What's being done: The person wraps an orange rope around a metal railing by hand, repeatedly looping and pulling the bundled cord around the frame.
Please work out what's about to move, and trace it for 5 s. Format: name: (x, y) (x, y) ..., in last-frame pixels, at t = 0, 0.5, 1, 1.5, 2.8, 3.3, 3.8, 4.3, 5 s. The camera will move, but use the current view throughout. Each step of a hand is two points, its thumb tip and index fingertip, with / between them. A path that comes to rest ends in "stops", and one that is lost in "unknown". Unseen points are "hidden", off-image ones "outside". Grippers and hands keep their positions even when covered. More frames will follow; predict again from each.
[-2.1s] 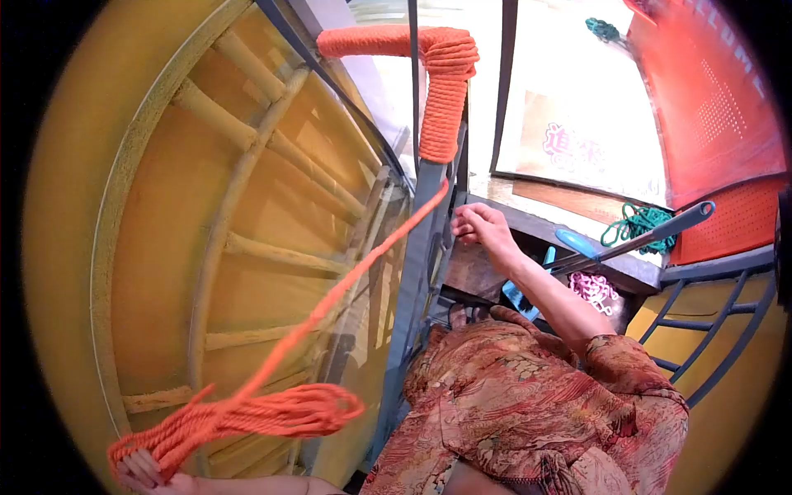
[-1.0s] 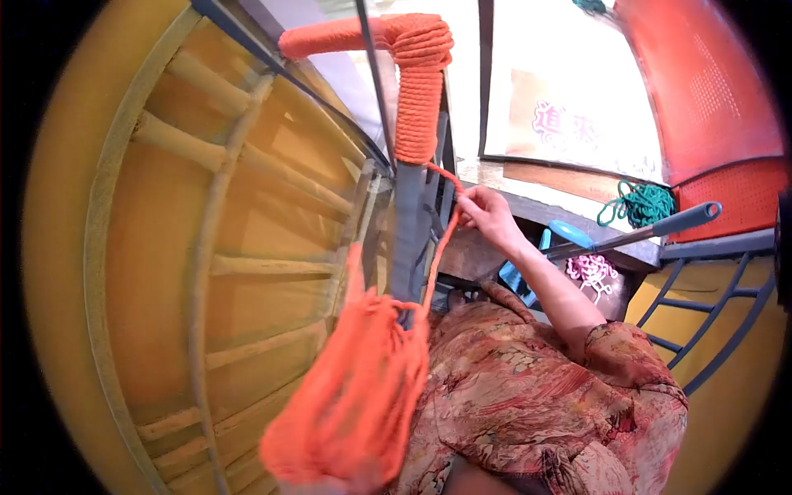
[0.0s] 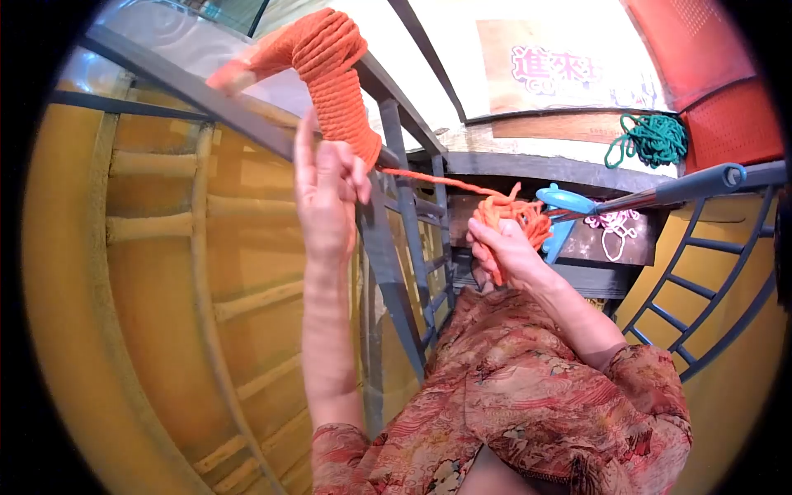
orange rope bundle: (511, 225) (439, 183) (437, 190) (431, 210) (406, 186) (403, 170) (550, 91) hidden (354, 282)
clear plastic curtain with gray edging: (198, 80) (198, 80) (198, 80) (198, 80) (198, 80) (198, 80) (166, 158) (175, 279) (175, 279)
left hand: (336, 149)/(341, 122) (348, 176)/(340, 152) (373, 134)/(374, 129) (351, 179)/(348, 165) (336, 138)/(351, 127) (342, 138)/(348, 131) (291, 188)/(301, 179) (336, 178)/(338, 162) (356, 276)/(331, 237)
right hand: (473, 222)/(474, 241) (407, 187)/(412, 192) (378, 198)/(381, 207) (390, 236)/(397, 238) (362, 140)/(347, 117) (394, 119)/(392, 111) unknown

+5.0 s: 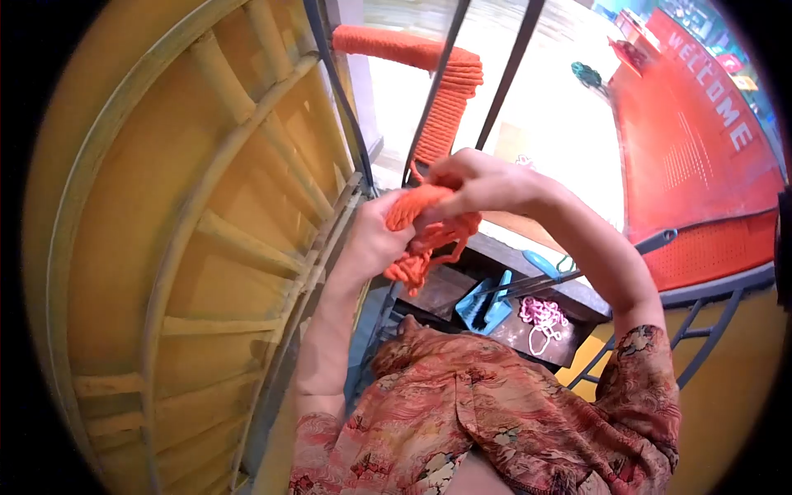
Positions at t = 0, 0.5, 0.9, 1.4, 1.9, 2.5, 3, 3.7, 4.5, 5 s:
orange rope bundle: (427, 229) (386, 221) (401, 191) (403, 208) (402, 206) (615, 114) (411, 177) (408, 180) (422, 178) (650, 164)
clear plastic curtain with gray edging: (390, 99) (331, 49) (277, 60) stops
left hand: (423, 229)/(422, 190) (372, 174)/(371, 164) (403, 105)/(412, 106) (442, 139)/(440, 128) (388, 167)/(404, 153) (380, 110)/(387, 110) (391, 66)/(418, 49) (408, 108)/(408, 117) (392, 138)/(398, 136) (379, 107)/(385, 107)
right hand: (441, 214)/(435, 201) (322, 104)/(330, 109) (460, 118)/(450, 136) (426, 125)/(421, 125) (450, 131)/(447, 128) (696, 90)/(662, 66) (398, 79)/(396, 81) (447, 112)/(433, 116) (501, 124)/(495, 116) unknown

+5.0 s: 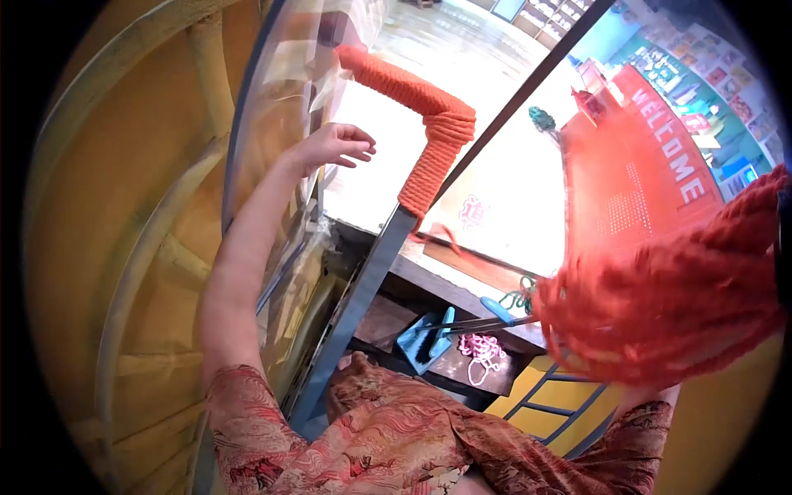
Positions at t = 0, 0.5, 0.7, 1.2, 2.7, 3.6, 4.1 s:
orange rope bundle: (662, 297) (382, 221) (389, 205) (387, 228) (535, 179) (382, 230) (378, 236)
left hand: (370, 147)/(372, 145) (364, 110)/(415, 129) (391, 145)/(393, 151) (397, 168)/(397, 171) (337, 91)/(376, 109) (393, 159)/(390, 164) (399, 170)/(402, 165)
right hand: (764, 251)/(753, 218) (388, 146)/(385, 143) (406, 136)/(409, 137) (435, 160)/(412, 164) (510, 52)/(469, 63) (434, 165)/(419, 168) (426, 165)/(412, 163)

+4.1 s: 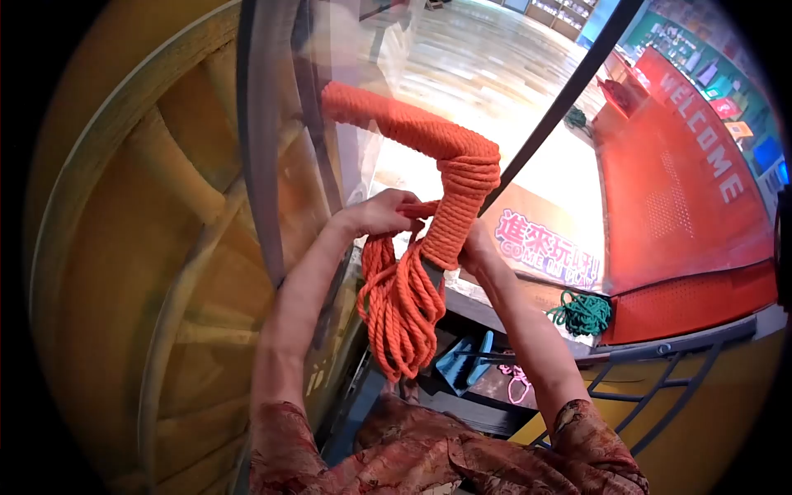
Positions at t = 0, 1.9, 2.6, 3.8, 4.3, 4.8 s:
orange rope bundle: (400, 297) hidden hidden hidden hidden outside

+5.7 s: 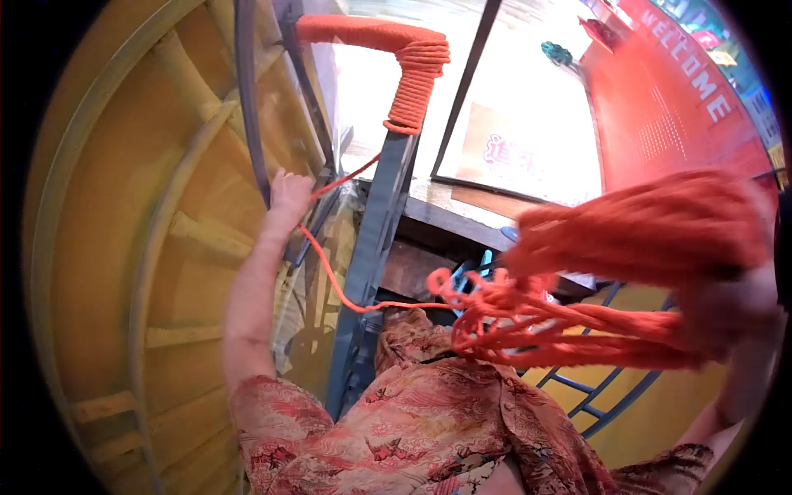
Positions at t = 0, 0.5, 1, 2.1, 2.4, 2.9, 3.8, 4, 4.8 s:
orange rope bundle: (606, 272) (376, 210) (374, 182) (402, 175) (446, 144) (685, 338) (676, 272) (393, 213) (386, 180)
left hand: (303, 190)/(303, 193) (320, 158)/(352, 109) (338, 125)/(349, 110) (361, 126)/(364, 107) (323, 125)/(326, 113) (332, 127)/(333, 115) (331, 95)/(353, 88) (305, 102)/(361, 72) (388, 107)/(394, 116)
right hand: (663, 315)/(648, 281) (335, 174)/(345, 187) (437, 104)/(430, 114) (436, 115)/(429, 112) (505, 160)/(492, 147) unknown

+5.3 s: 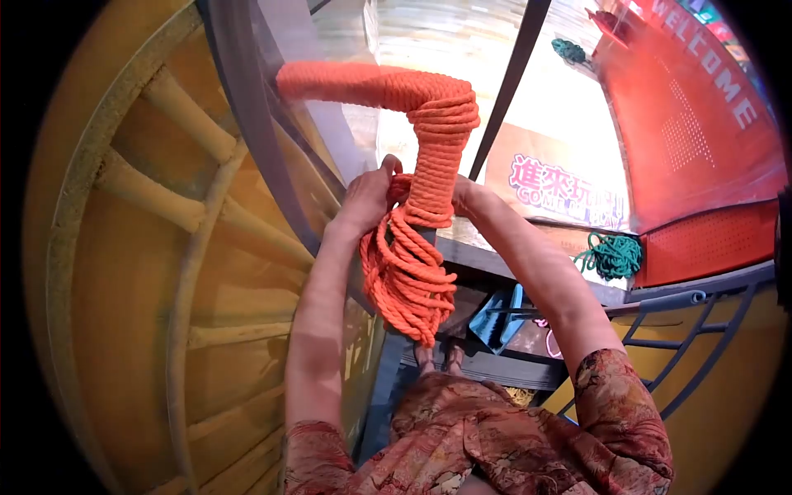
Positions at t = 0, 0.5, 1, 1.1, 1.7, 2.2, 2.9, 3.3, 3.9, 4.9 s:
orange rope bundle: (406, 270) (430, 249) (717, 329) (744, 296) hidden hidden (628, 445) (556, 436) (525, 383) outside
left hand: (404, 185)/(397, 175) (373, 207)/(379, 185) (384, 207)/(391, 196) (391, 207)/(397, 195) (453, 265)/(446, 232) (577, 403)/(582, 408) (469, 386)/(466, 377) (549, 444)/(577, 381) (537, 428)/(542, 417) unknown
right hand: (405, 181)/(391, 181) (547, 236)/(533, 198) unknown

